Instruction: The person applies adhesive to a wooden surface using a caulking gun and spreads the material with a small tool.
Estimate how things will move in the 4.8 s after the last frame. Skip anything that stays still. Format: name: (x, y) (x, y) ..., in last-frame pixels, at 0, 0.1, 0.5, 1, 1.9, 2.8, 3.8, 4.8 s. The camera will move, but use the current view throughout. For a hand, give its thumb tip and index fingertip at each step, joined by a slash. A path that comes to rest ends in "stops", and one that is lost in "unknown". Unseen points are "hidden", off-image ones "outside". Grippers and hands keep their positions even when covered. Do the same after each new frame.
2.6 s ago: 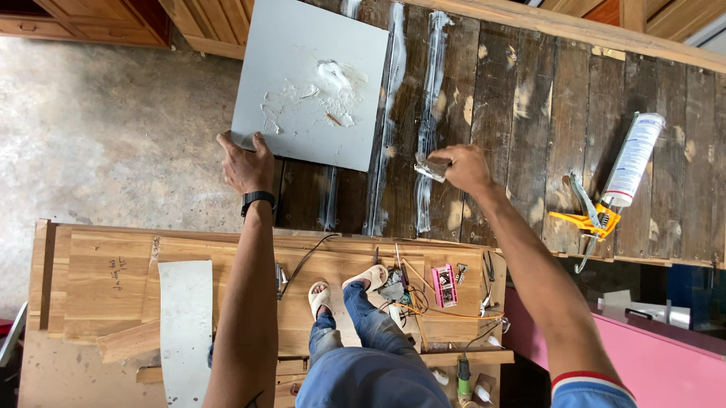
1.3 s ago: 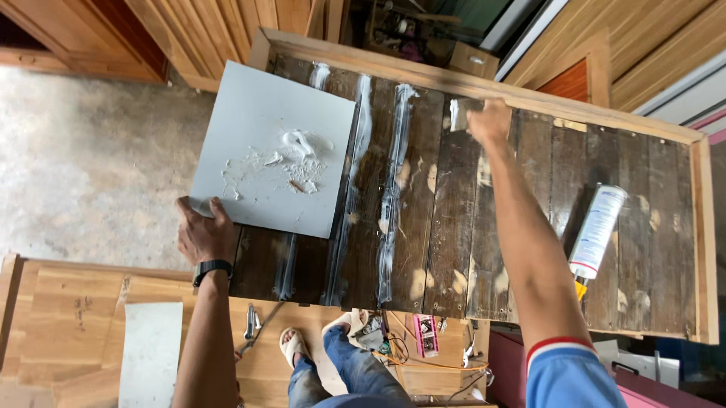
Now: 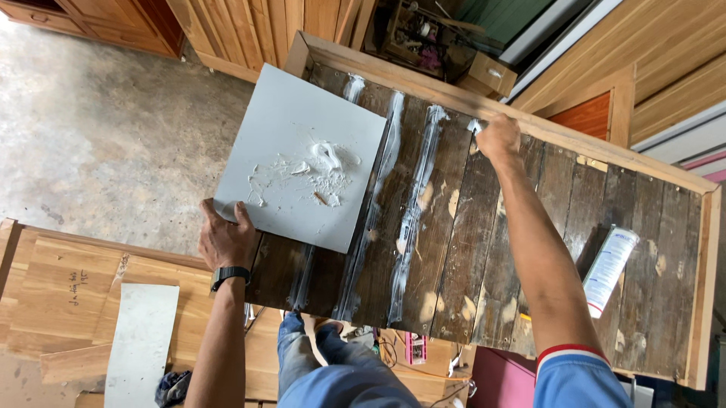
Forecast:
small putty knife: (478, 127) (476, 127) (487, 129) (474, 128) (473, 152) (494, 129) (474, 151) (472, 148)
right hand: (487, 138)/(486, 138) (483, 140)/(479, 139) (492, 145)/(488, 140) (474, 145)/(475, 143) (483, 149)/(485, 153) (501, 132)/(492, 130) (487, 155)/(470, 151) (483, 156)/(470, 149)

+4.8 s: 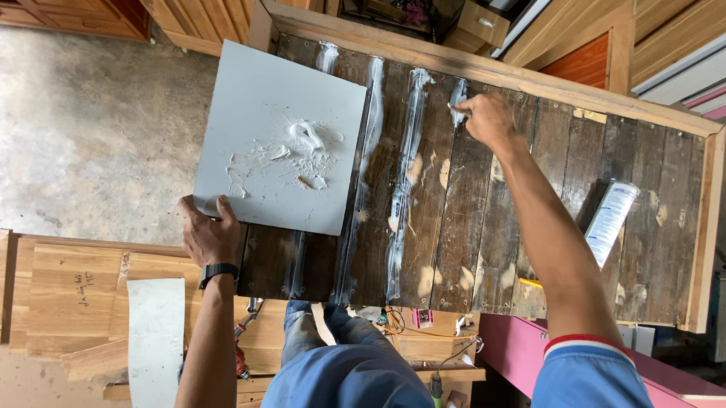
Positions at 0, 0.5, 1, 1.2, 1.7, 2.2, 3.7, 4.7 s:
small putty knife: (461, 110) (473, 146) (468, 79) (465, 92) (460, 129) (443, 193) (445, 168) (471, 166)
right hand: (473, 118)/(458, 112) (486, 149)/(465, 144) (477, 85)/(462, 81) (479, 94)/(458, 91) (477, 132)/(456, 127) (450, 195)/(440, 185) (441, 173)/(446, 150) (478, 162)/(469, 155)

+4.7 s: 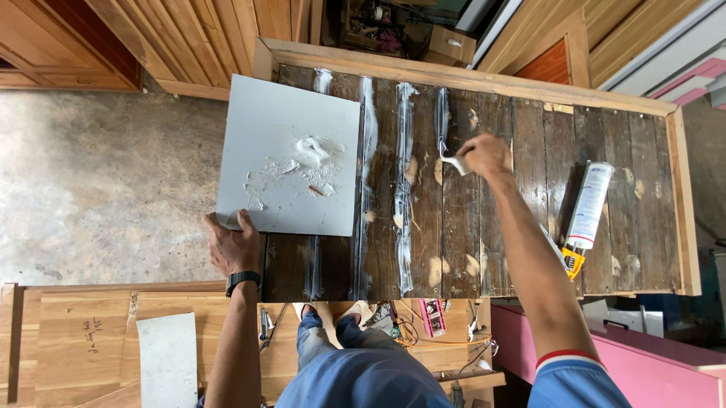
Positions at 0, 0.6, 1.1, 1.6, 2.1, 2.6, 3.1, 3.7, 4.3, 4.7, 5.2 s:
small putty knife: (459, 162) (455, 151) (448, 127) (446, 148) (450, 157) (450, 175) (454, 137) (445, 162) (449, 166) (446, 170) hidden
right hand: (465, 157)/(456, 152) (462, 151)/(453, 150) (458, 125)/(447, 126) (455, 146)/(444, 148) (459, 157)/(449, 154) (461, 179)/(450, 171) (463, 136)/(452, 131) (451, 165)/(440, 161) (456, 173)/(450, 164) (447, 179)/(449, 174) (442, 171)/(439, 175)

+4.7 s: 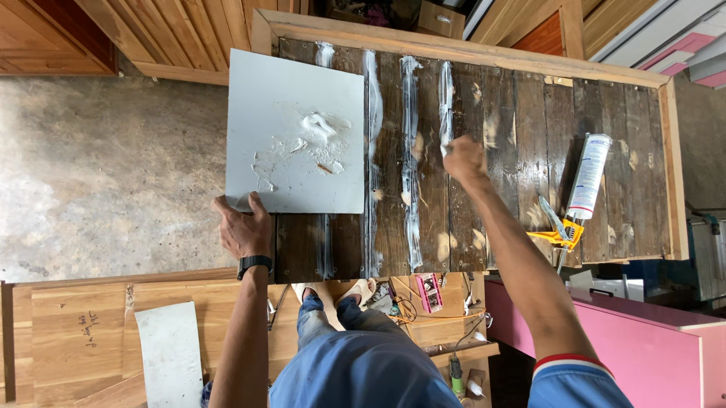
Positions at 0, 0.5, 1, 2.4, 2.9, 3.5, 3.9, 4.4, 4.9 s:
small putty knife: (448, 148) hidden hidden (448, 156) (455, 165) (425, 170) (339, 126) (337, 129) (433, 167)
right hand: (450, 157)/(451, 152) (446, 149)/(443, 153) (459, 158)/(466, 158) (453, 164)/(449, 159) (464, 176)/(460, 168) (434, 176)/(430, 170) (358, 127)/(341, 129) (348, 130)/(340, 139) (430, 173)/(430, 153)

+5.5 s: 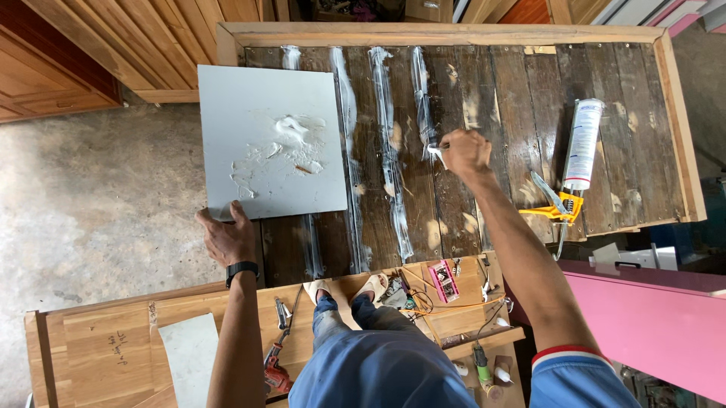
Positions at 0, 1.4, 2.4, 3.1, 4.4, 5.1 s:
small putty knife: (439, 153) (435, 146) (439, 180) (436, 182) (436, 185) (441, 176)
right hand: (450, 154)/(442, 151) (449, 152)/(437, 147) (455, 183)/(438, 180) (444, 193)/(435, 183) (440, 193)/(449, 190) (457, 209)/(458, 209)

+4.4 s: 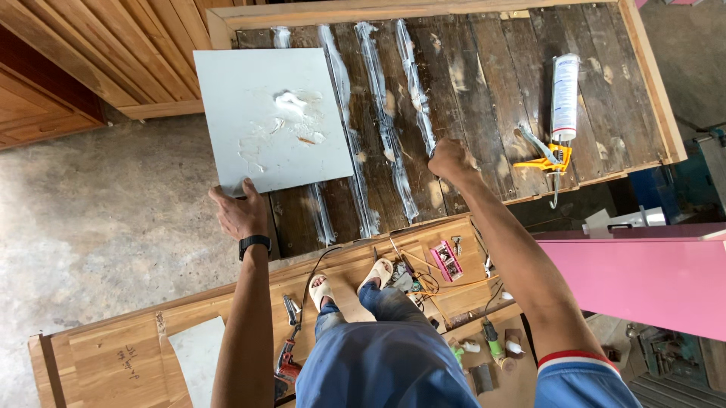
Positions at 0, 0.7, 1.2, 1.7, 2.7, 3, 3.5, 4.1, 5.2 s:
small putty knife: (432, 155) (436, 146) (438, 139) (434, 157) (436, 178) (448, 179) (433, 187) (444, 179) (446, 142)
right hand: (438, 163)/(446, 159) (456, 173)/(457, 174) (443, 145)/(438, 137) (449, 159)/(435, 158) (437, 189)/(435, 182) (451, 189)/(452, 186) (439, 197)/(438, 190) (448, 186)/(449, 179) (450, 157)/(444, 143)

